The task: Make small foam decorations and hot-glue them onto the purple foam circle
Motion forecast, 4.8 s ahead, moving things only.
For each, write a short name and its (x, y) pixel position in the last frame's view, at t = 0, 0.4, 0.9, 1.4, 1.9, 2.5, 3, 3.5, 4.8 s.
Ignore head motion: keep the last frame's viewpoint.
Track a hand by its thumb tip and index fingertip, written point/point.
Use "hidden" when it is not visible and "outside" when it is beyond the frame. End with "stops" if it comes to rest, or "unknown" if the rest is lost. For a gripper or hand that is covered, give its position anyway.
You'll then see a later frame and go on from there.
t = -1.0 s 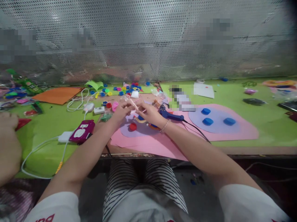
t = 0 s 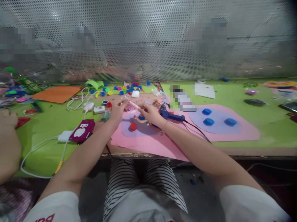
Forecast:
pale pink foam strip: (135, 105) (135, 104) (137, 105) (141, 100) (141, 100) (140, 102) (141, 103) (141, 102) (136, 104)
left hand: (129, 100)/(129, 100) (131, 103)/(129, 101) (131, 103)/(130, 103) (131, 103)/(130, 103) (130, 110)/(133, 107) (126, 97)/(122, 108) (116, 95)/(113, 106) (121, 97)/(117, 97) (135, 103)/(132, 103)
right hand: (138, 109)/(137, 109) (139, 109)/(139, 109) (139, 108)/(139, 107) (146, 102)/(145, 101) (147, 100)/(147, 100) (146, 101)/(147, 102) (146, 100)/(147, 102) (146, 100)/(147, 102) (140, 105)/(142, 103)

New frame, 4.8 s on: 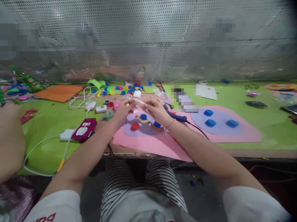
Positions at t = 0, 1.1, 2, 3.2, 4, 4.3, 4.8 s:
pale pink foam strip: (138, 104) (132, 101) (133, 103) (129, 104) stops
blue hot glue gun: (173, 115) (166, 113) (159, 100) (150, 111) (141, 122) stops
left hand: (138, 103)/(135, 103) (132, 100)/(128, 99) (135, 103)/(132, 101) (129, 101)/(128, 101) stops
right hand: (143, 105)/(144, 103) (173, 119)/(169, 115) (155, 104)/(159, 108) (147, 118)/(148, 118) (140, 128)/(139, 128) (140, 129)/(135, 129) (141, 127)/(141, 128)

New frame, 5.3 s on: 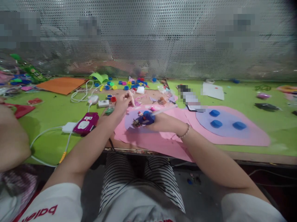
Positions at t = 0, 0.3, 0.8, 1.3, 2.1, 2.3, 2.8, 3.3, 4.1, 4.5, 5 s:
pale pink foam strip: (132, 99) (132, 99) (132, 99) (133, 98) (132, 99) (132, 99) (131, 98) (132, 99) (131, 103) (129, 108) (130, 110)
blue hot glue gun: (145, 119) (150, 112) (169, 90) (182, 84) (172, 87) (173, 91) (172, 95) (168, 95) (165, 96) stops
left hand: (132, 97)/(132, 96) (133, 97)/(131, 96) (133, 97)/(131, 96) (133, 97)/(131, 97) (133, 97)/(131, 97) (134, 97)/(131, 97) (134, 95)/(130, 96) (133, 98)/(132, 98) (134, 99)/(133, 100) (130, 104)/(129, 110) (129, 101)/(130, 100)
right hand: (145, 127)/(140, 125) (151, 118)/(152, 121) (163, 96)/(165, 97) (177, 98)/(179, 88) (170, 97)/(171, 92) (172, 103)/(172, 93) (171, 104)/(172, 96) (168, 103)/(171, 100) (166, 104)/(168, 102) stops

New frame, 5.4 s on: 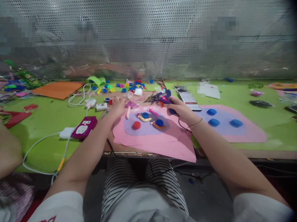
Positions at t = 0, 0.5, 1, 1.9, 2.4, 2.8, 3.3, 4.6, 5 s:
pale pink foam strip: (128, 112) (132, 103) (137, 110) hidden hidden hidden hidden hidden hidden
blue hot glue gun: (163, 98) (162, 99) (162, 100) (161, 100) (156, 107) (149, 122) (145, 125) (146, 126) (147, 122)
left hand: (125, 106)/(126, 102) (136, 106)/(133, 100) (137, 107)/(140, 105) (131, 110)/(137, 102) (132, 108)/(138, 103) (133, 108)/(137, 105) (135, 108)/(143, 100) (135, 108)/(142, 102) (136, 109)/(142, 104)
right hand: (164, 106)/(166, 103) (163, 106)/(165, 103) (162, 107)/(163, 104) (161, 107)/(164, 105) (159, 114)/(159, 108) (155, 128)/(151, 122) (151, 129)/(145, 121) (150, 130)/(144, 123) (152, 128)/(153, 126)

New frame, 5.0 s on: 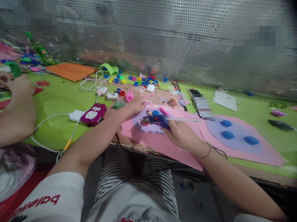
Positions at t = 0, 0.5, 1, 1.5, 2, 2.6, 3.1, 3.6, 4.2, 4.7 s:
blue hot glue gun: (157, 120) (157, 124) (155, 124) (155, 124) (153, 129) (156, 131) (157, 130) (157, 130) (161, 128) (157, 129)
left hand: (146, 105)/(153, 100) (145, 105)/(152, 102) (146, 104)/(156, 96) (146, 105)/(152, 96) (145, 106)/(149, 98) stops
right hand: (162, 127)/(163, 125) (161, 128)/(157, 122) (162, 128)/(152, 118) (163, 128)/(153, 118) (160, 134)/(156, 130) (161, 130)/(164, 132) (162, 129)/(163, 131) (162, 131)/(158, 129) (163, 129)/(163, 131) (161, 130)/(160, 130)

